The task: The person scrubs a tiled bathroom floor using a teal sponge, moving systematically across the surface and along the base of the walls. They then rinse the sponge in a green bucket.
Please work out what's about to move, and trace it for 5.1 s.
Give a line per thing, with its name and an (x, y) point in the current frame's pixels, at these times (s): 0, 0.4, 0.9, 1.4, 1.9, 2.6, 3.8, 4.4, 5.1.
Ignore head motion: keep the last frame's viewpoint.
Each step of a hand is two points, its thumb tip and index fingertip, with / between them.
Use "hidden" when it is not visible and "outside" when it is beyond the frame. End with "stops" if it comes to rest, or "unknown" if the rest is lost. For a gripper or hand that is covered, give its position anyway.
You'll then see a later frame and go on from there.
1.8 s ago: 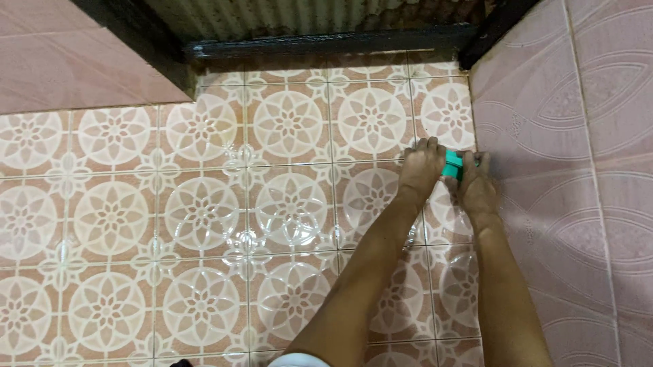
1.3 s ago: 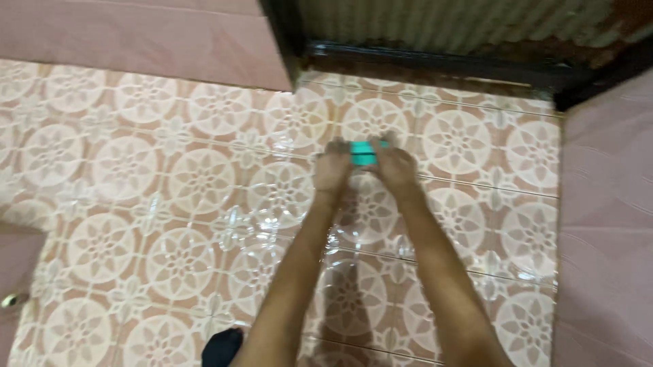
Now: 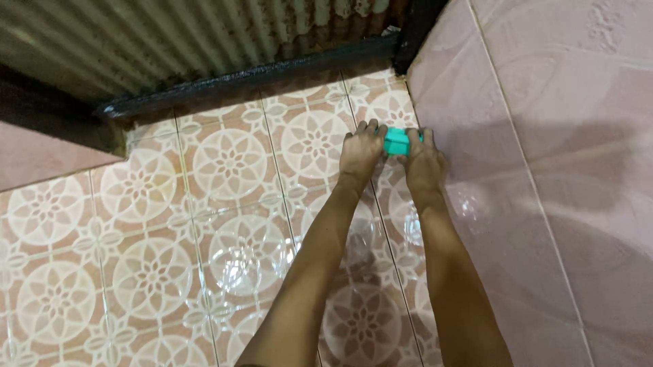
teal scrubbing sponge: (397, 142) (357, 99) (184, 153) (154, 228) (397, 196) (252, 212) (402, 257) (179, 252) (81, 227)
left hand: (380, 143)/(383, 132) (347, 119)/(344, 88) (175, 171)/(161, 149) (152, 246)/(136, 226) (382, 197)/(380, 184) (237, 220)/(236, 206) (387, 248)/(388, 238) (183, 259)/(168, 237) (72, 233)/(68, 220)
right hand: (402, 158)/(407, 135) (363, 115)/(367, 92) (204, 163)/(197, 136) (171, 238)/(156, 209) (394, 215)/(399, 187) (260, 229)/(247, 200) (410, 276)/(408, 250) (174, 274)/(174, 246) (87, 244)/(72, 212)

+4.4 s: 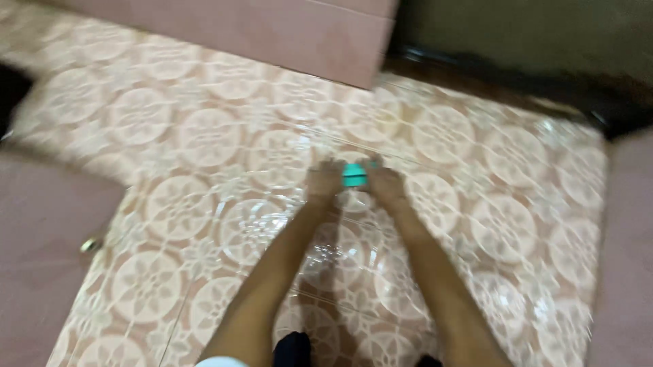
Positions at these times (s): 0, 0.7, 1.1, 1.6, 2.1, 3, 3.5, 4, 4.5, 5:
teal scrubbing sponge: (354, 175) (303, 120) (485, 196) (439, 193) (253, 165) (528, 292) (374, 201) (310, 215) (491, 272) (461, 231)
left hand: (343, 183)/(343, 161) (288, 120)/(291, 110) (470, 182)/(467, 181) (424, 177)/(421, 187) (244, 176)/(239, 160) (514, 281)/(516, 273) (363, 206)/(361, 182) (300, 228)/(298, 204) (470, 266)/(475, 252) (444, 217)/(447, 214)
right hand: (356, 188)/(363, 168) (307, 133)/(312, 106) (482, 207)/(492, 186) (436, 207)/(448, 185) (260, 177)/(259, 150) (521, 307)/(543, 291) (378, 213)/(386, 188) (313, 230)/(320, 201) (488, 290)/(506, 270) (458, 244)/(472, 225)

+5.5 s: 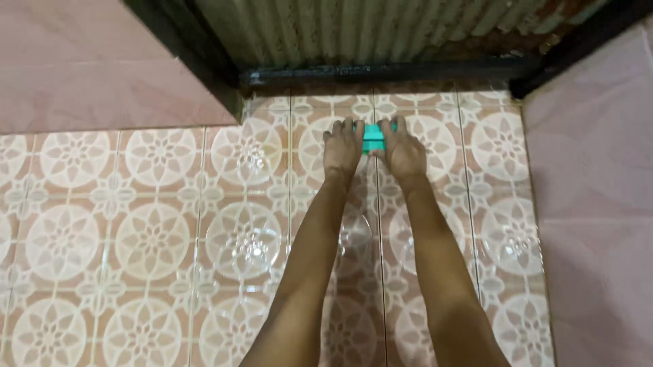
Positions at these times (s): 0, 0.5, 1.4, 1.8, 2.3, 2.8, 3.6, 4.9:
teal scrubbing sponge: (373, 138) (376, 132) (469, 326) (475, 275) (469, 134) (481, 117) (520, 363) (249, 285)
left hand: (353, 133)/(355, 126) (358, 132)/(359, 123) (449, 313)/(447, 296) (456, 279)/(454, 261) (446, 131)/(452, 122) (464, 113)/(470, 106) (501, 344)/(509, 339) (239, 282)/(238, 270)
right hand: (375, 153)/(382, 126) (378, 149)/(382, 121) (471, 354)/(481, 330) (482, 296)/(485, 271) (472, 147)/(483, 120) (481, 132)/(491, 109) outside/(536, 353) (232, 318)/(249, 293)

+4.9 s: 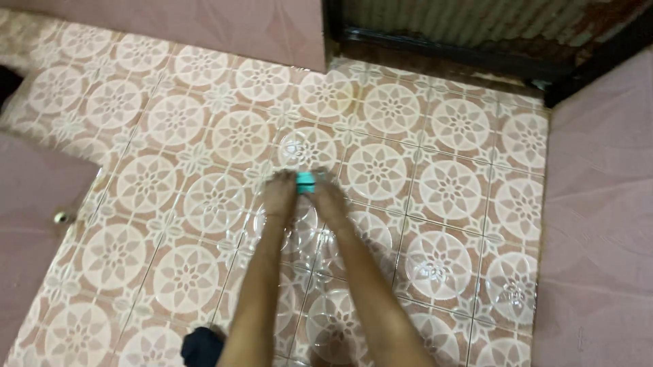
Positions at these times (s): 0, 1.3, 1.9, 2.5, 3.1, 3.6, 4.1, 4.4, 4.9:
teal scrubbing sponge: (305, 182) (137, 203) (162, 169) (175, 85) (171, 65) (136, 147) (204, 160) (226, 124) (241, 65)
left hand: (292, 187)/(294, 178) (132, 216)/(130, 204) (157, 183)/(151, 168) (163, 92)/(166, 87) (156, 67)/(162, 61) (128, 163)/(121, 147) (200, 175)/(194, 158) (212, 129)/(215, 126) (226, 65)/(229, 64)
right hand: (296, 188)/(309, 180) (138, 216)/(130, 190) (166, 177)/(159, 158) (174, 92)/(170, 74) (172, 74)/(174, 54) (144, 156)/(139, 132) (204, 168)/(203, 147) (226, 133)/(226, 114) (240, 75)/(253, 55)

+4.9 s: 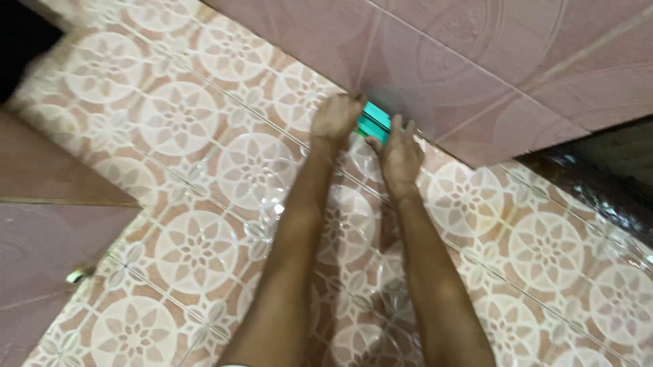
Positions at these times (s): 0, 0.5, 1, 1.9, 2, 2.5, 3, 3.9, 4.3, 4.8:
teal scrubbing sponge: (373, 122) (430, 199) (351, 286) (406, 169) (422, 178) (414, 293) (396, 275) (541, 279) (448, 353) (466, 281)
left hand: (350, 112)/(354, 112) (408, 180)/(410, 180) (324, 270)/(336, 263) (387, 155)/(396, 154) (405, 160)/(414, 161) (394, 267)/(401, 268) (379, 255)/(390, 252) (518, 257)/(527, 255) (420, 343)/(437, 331) (433, 273)/(451, 262)
right hand: (369, 140)/(396, 117) (420, 217)/(442, 194) (339, 306)/(356, 275) (398, 186)/(416, 161) (415, 194)/(434, 169) (403, 313)/(425, 289) (385, 292)/(408, 269) (532, 293)/(560, 276) outside/(463, 348) (465, 300)/(485, 275)

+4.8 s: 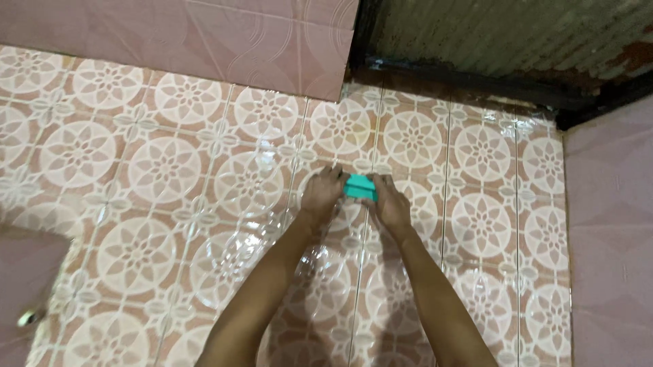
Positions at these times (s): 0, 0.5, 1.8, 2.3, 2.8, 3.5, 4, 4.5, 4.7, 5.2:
teal scrubbing sponge: (359, 188) (385, 109) (386, 116) (386, 124) (338, 213) (339, 201) (381, 115) (401, 148) (408, 190) (423, 261)
left hand: (339, 196)/(345, 180) (369, 104)/(373, 101) (364, 109)/(370, 109) (363, 121)/(372, 116) (315, 215)/(322, 199) (317, 192)/(323, 194) (363, 112)/(364, 112) (380, 142)/(382, 145) (387, 182)/(390, 182) (402, 246)/(404, 247)
right hand: (361, 201)/(367, 176) (383, 120)/(391, 98) (388, 127)/(393, 107) (388, 138)/(393, 114) (344, 229)/(347, 204) (341, 218)/(345, 192) (382, 128)/(384, 104) (403, 160)/(406, 138) (410, 205)/(415, 181) (427, 278)/(430, 251)

